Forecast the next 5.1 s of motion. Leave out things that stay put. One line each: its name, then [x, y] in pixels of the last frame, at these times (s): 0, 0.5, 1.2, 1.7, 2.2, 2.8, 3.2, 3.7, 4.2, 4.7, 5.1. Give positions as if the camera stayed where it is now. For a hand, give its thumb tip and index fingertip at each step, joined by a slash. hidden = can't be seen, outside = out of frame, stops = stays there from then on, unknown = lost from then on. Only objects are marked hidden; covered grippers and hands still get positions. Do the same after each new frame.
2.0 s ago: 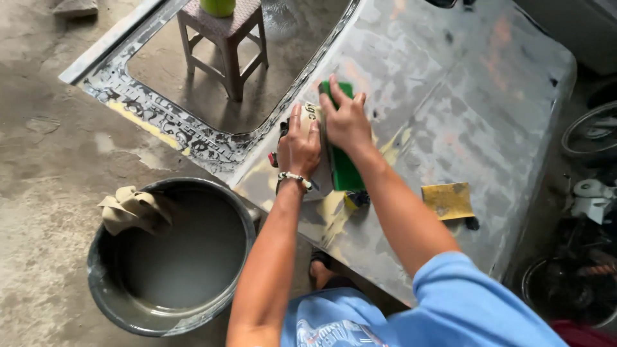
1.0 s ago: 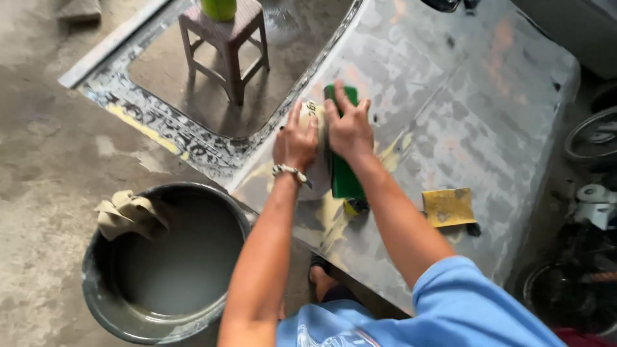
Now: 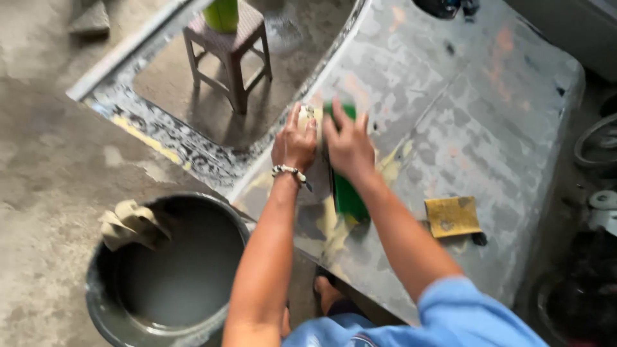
green sanding block: [346, 162] [343, 151] [353, 140] [351, 180] [354, 142] [360, 155] [356, 159] [350, 148] [344, 168] [345, 159] [347, 159]
left hand: [316, 120]/[300, 100] [313, 124]/[294, 105] [325, 127]/[307, 103] [323, 122]/[303, 103] [324, 123]/[300, 99] [319, 121]/[293, 103] [317, 115]/[294, 97] [314, 114]/[288, 99] stops
right hand: [326, 123]/[333, 101] [318, 110]/[324, 87] [335, 101]/[344, 82] [329, 146]/[338, 118] [335, 104]/[343, 80] [345, 116]/[353, 95] [341, 120]/[350, 99] [334, 112]/[342, 90] [325, 134]/[333, 109] [329, 121]/[337, 101] [329, 120]/[338, 99]

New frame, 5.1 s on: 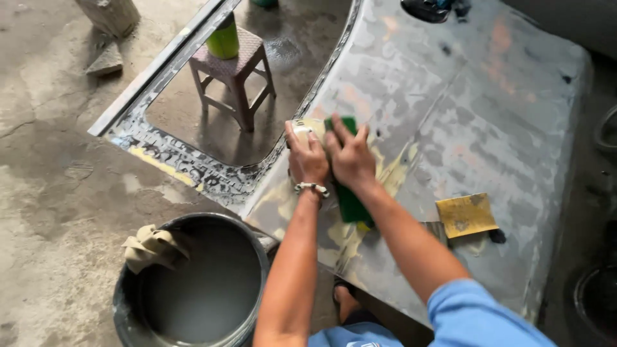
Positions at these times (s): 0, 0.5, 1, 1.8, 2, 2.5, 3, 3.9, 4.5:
green sanding block: [349, 172] [364, 126] [371, 189] [372, 202] [371, 202] [371, 202] [372, 202] [373, 188] [374, 164]
beige vented helmet: [314, 165] [320, 167] [336, 167] [343, 169] [343, 167] [344, 167] [346, 166] [332, 164] [333, 166]
left hand: [311, 134]/[286, 121] [313, 140]/[290, 122] [343, 142]/[312, 121] [358, 159]/[334, 130] [354, 150]/[334, 130] [355, 152]/[333, 128] [354, 153]/[335, 127] [333, 128]/[327, 119] [333, 132]/[326, 122]
right hand: [328, 136]/[336, 115] [345, 86]/[357, 67] [371, 153]/[372, 137] [372, 166]/[374, 147] [370, 168]/[374, 148] [370, 168]/[375, 148] [369, 169]/[376, 148] [352, 153]/[356, 128] [349, 143]/[390, 102]

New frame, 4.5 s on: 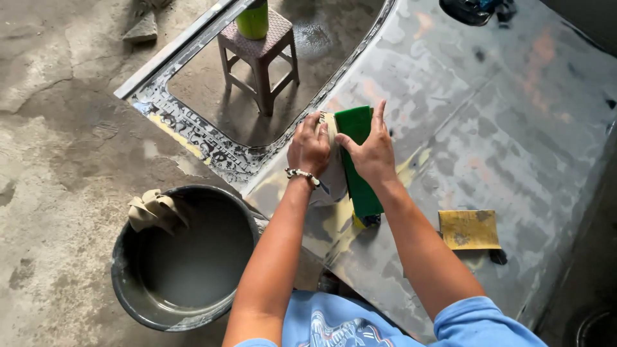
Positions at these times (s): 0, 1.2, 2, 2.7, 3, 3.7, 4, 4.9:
green sanding block: [361, 162] [353, 182] [355, 144] [354, 158] [352, 150] [351, 156] [353, 143] [358, 191]
beige vented helmet: [320, 159] [320, 156] [318, 147] [319, 153] [317, 149] [316, 147] [318, 148] [323, 160]
left hand: [324, 124]/[318, 113] [321, 117]/[315, 106] [321, 116]/[315, 103] [320, 112]/[314, 101] [319, 110]/[312, 99] [324, 109]/[318, 97] [323, 115]/[316, 101] [320, 123]/[313, 109]
right hand: [336, 137]/[386, 98] [332, 150]/[348, 119] [338, 113]/[356, 90] [342, 124]/[360, 99] [339, 118]/[357, 93] [338, 122]/[357, 96] [338, 116]/[356, 90] [345, 160]/[361, 133]

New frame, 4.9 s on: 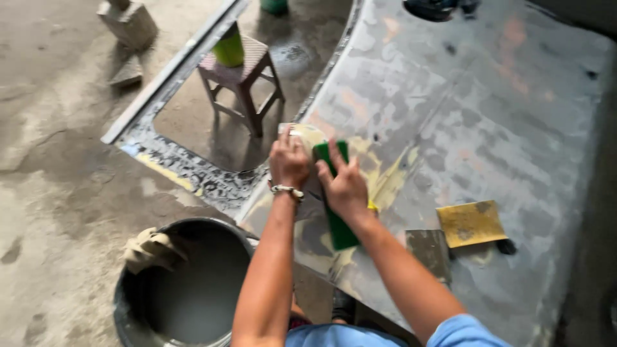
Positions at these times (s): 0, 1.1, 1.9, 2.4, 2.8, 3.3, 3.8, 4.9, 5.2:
green sanding block: [337, 195] [337, 150] [345, 196] [345, 161] [341, 173] [343, 153] [339, 190] [376, 256] [375, 254]
beige vented helmet: [301, 169] [308, 159] [307, 169] [312, 164] [302, 161] [306, 161] [306, 165] [326, 179] [320, 179]
left hand: [291, 133]/[283, 120] [308, 141]/[302, 124] [310, 133]/[303, 119] [308, 136]/[307, 120] [307, 132]/[309, 118] [312, 140]/[311, 126] [300, 137]/[299, 122] [337, 199]/[300, 143] [324, 174]/[294, 148]
right hand: [319, 166]/[332, 137] [320, 113]/[333, 91] [323, 165]/[336, 136] [325, 127]/[340, 102] [318, 140]/[330, 113] [322, 117]/[334, 93] [320, 168]/[334, 136] [372, 222]/[372, 205] [371, 221]/[370, 204]

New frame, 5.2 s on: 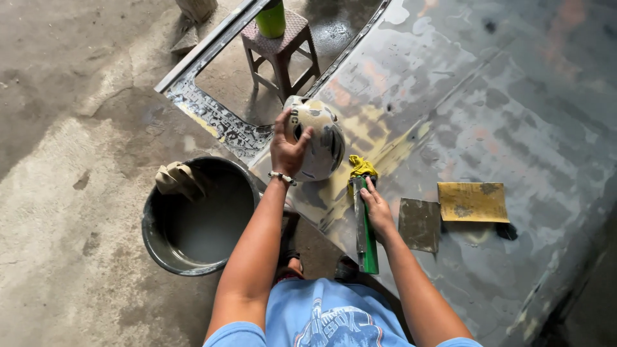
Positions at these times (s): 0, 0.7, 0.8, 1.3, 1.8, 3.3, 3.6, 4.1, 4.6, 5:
green sanding block: [365, 225] [354, 204] [348, 197] [312, 187] [302, 181] [359, 147] [357, 142] [344, 151] [346, 153] [349, 147]
beige vented helmet: [312, 138] [297, 148] [293, 148] [278, 141] [280, 147] [320, 144] [318, 144] [317, 145] [311, 145] [315, 140]
left hand: [315, 132]/[291, 107] [273, 150]/[254, 142] [281, 154]/[253, 140] [276, 126]/[241, 121] [274, 125]/[265, 118] [320, 119]/[320, 109] [319, 120]/[320, 108] [313, 117]/[312, 107] stops
right hand: [364, 191]/[366, 179] [355, 169]/[364, 157] [350, 162]/[361, 149] [295, 162]/[310, 135] [285, 158]/[300, 129] [346, 111]/[371, 96] [343, 107]/[370, 91] [329, 119]/[352, 99] [330, 120]/[352, 98] [331, 117]/[351, 94]

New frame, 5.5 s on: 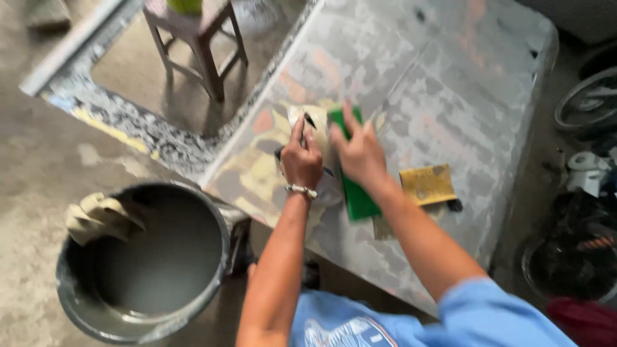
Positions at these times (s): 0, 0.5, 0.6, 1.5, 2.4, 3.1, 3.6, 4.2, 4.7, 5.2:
green sanding block: [354, 164] [361, 137] [353, 172] [351, 177] [348, 154] [344, 172] [355, 139] [348, 173] [349, 148] [351, 143]
left hand: [310, 125]/[304, 109] [315, 132]/[307, 115] [312, 126]/[306, 109] [309, 129]/[306, 114] [306, 128]/[308, 114] [310, 128]/[313, 114] [312, 138]/[287, 122] [299, 126]/[300, 141] [308, 131]/[303, 129] [309, 132]/[303, 134]
right hand: [333, 130]/[349, 99] [344, 98]/[360, 78] [334, 137]/[349, 108] [330, 148]/[344, 116] [324, 128]/[334, 96] [320, 143]/[333, 111] [328, 119]/[370, 84] [322, 171]/[354, 116] [325, 150]/[357, 93] [336, 151]/[359, 109]

